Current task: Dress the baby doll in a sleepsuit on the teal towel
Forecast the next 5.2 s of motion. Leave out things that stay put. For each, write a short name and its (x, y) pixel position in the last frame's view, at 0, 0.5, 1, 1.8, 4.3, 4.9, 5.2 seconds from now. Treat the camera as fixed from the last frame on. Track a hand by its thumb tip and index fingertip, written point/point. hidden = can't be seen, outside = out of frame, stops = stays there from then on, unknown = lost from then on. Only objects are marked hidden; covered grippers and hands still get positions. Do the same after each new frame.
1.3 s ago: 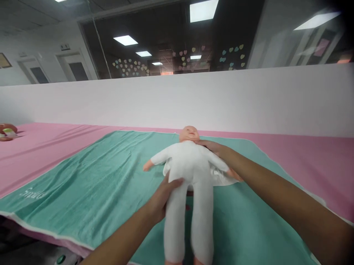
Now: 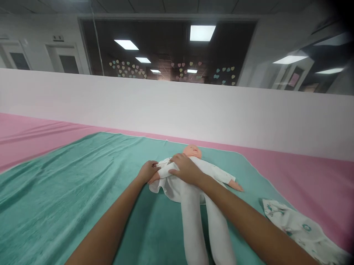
baby doll with white cloth body: (196, 180) (196, 187) (201, 184) (201, 188) (181, 176) (183, 175) (184, 175)
white printed sleepsuit top: (172, 184) (170, 185) (170, 187) (178, 182) hidden (192, 184) (195, 182)
left hand: (161, 168)/(160, 168) (151, 159)/(150, 162) (175, 168)/(177, 170) (176, 170)/(173, 173) (210, 170)/(214, 168) (203, 161)/(207, 161) (202, 158)/(205, 158)
right hand: (170, 172)/(170, 164) (161, 172)/(163, 166) (168, 167)/(169, 166) (209, 176)/(210, 173) unknown

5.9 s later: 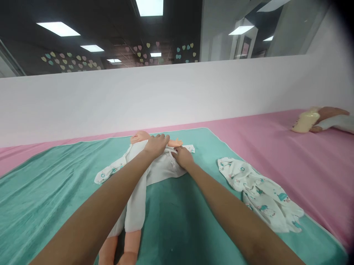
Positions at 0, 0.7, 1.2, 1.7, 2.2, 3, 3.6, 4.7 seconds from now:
baby doll with white cloth body: (138, 163) (136, 163) (137, 163) (138, 169) (136, 179) (139, 178) (149, 194) (146, 207)
white printed sleepsuit top: (159, 166) (156, 163) (157, 162) (148, 159) (148, 159) (140, 164) (148, 178) (155, 178)
left hand: (162, 143)/(165, 141) (160, 143)/(164, 140) (164, 146)/(165, 144) (154, 141)/(156, 141) (148, 152)/(145, 148) (123, 169)/(127, 172) (134, 182)/(126, 192) (93, 186)/(101, 180)
right hand: (173, 153)/(175, 150) (188, 140)/(190, 142) (181, 136)/(183, 134) (150, 161)/(144, 148) (140, 181)/(130, 175) (160, 160)/(160, 161) (167, 175)/(174, 160) (200, 159)/(201, 167)

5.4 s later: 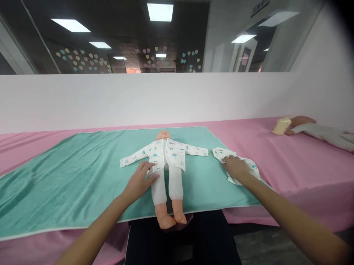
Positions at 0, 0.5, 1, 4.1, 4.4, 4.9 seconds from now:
white printed sleepsuit pants: (240, 166) (230, 167) hidden outside outside outside
left hand: (155, 175)/(155, 167) (157, 166)/(159, 166) outside outside outside (165, 240)/(177, 220)
right hand: (225, 165)/(227, 164) (233, 140)/(235, 148) (196, 228)/(185, 222) outside outside (187, 240)/(192, 236)

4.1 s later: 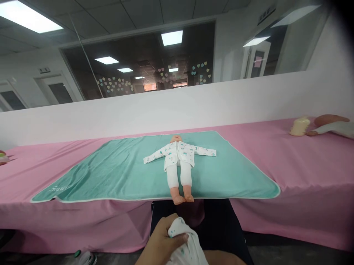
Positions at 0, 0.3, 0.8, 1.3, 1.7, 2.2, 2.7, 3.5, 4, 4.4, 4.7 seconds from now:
white printed sleepsuit pants: (185, 245) (191, 250) (183, 219) (184, 213) (183, 200) (181, 194) (178, 194) (179, 190) (184, 189) (176, 190) (176, 187)
left hand: (186, 235)/(184, 235) outside/(187, 219) (177, 200)/(184, 190) (183, 197)/(184, 189) (183, 182)/(185, 176) (181, 180)/(180, 176) (167, 172)/(165, 176) (178, 184)/(178, 188) (177, 174)/(180, 178) (162, 167)/(162, 173) (177, 172)/(177, 175)
right hand: (194, 258)/(183, 250) (200, 258)/(194, 241) (191, 201)/(195, 201) (195, 192)/(194, 194) (194, 183)/(193, 184) (193, 178)/(192, 179) (202, 182)/(199, 180) (183, 176)/(187, 175) (179, 173)/(183, 173) (177, 175)/(184, 176) (174, 167)/(175, 172)

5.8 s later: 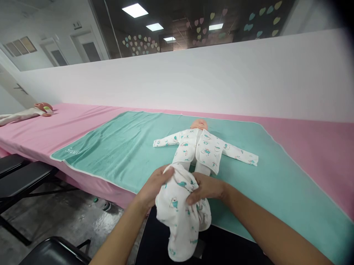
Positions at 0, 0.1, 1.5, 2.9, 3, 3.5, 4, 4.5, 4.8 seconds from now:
white printed sleepsuit pants: (182, 206) (183, 207) (182, 199) (184, 202) (183, 202) (184, 201) (180, 215) (184, 218) (185, 220)
left hand: (176, 170)/(181, 173) (181, 198)/(182, 195) (178, 178)/(182, 171) (181, 204)/(178, 176) (176, 194)/(175, 178) (173, 187)/(174, 183) (174, 202)/(169, 193) (179, 211)/(174, 194) (175, 217)/(173, 197)
right hand: (190, 203)/(178, 190) (188, 187)/(182, 180) (186, 202)/(180, 196) (188, 216)/(173, 195) (187, 210)/(173, 189) (186, 204)/(175, 186) (178, 201)/(173, 188) (178, 203)/(175, 197) (177, 206)/(172, 200)

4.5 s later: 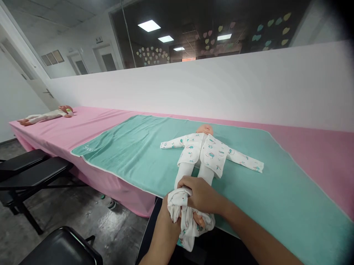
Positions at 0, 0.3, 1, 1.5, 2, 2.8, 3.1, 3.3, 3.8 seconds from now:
white printed sleepsuit pants: (187, 216) (188, 217) (187, 204) (189, 203) (189, 206) (189, 206) (187, 213) (187, 214) (192, 203)
left hand: (182, 208)/(178, 193) (179, 214)/(178, 195) (172, 183)/(174, 174) (172, 192)/(176, 176) (195, 164)/(194, 148) (178, 164)/(180, 161) (183, 209)/(185, 208) (186, 201)/(187, 205) (176, 177)/(182, 170)
right hand: (182, 199)/(180, 193) (181, 202)/(177, 195) (185, 193)/(180, 179) (190, 179)/(192, 175) (207, 161)/(211, 160) (241, 164)/(246, 171) (197, 203)/(200, 200) (196, 223)/(203, 215) (212, 198)/(218, 200)

